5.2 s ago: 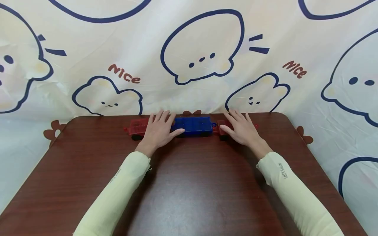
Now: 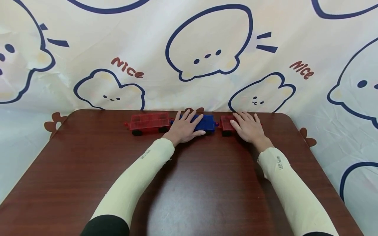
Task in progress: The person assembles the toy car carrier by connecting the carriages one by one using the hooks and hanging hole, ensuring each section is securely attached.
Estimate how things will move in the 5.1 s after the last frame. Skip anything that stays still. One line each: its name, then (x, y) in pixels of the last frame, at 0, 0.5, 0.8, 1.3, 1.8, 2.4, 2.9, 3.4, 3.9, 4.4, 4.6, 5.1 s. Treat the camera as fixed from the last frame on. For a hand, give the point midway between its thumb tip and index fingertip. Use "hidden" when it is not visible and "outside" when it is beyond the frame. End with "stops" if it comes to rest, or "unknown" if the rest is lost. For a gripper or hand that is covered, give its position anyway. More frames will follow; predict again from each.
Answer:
right hand: (228, 117) (229, 117) (226, 116) (217, 114) (210, 116) (201, 117) (197, 120) (193, 120) (189, 120) stops

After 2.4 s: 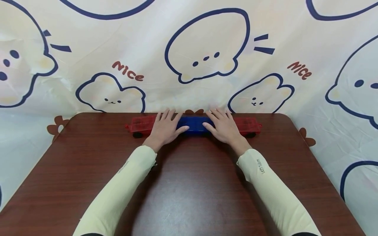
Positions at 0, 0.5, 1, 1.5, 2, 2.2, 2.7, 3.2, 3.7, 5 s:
left hand: (182, 120) (173, 120) (167, 124) unknown
right hand: (201, 119) (197, 121) (193, 121) (189, 121) stops

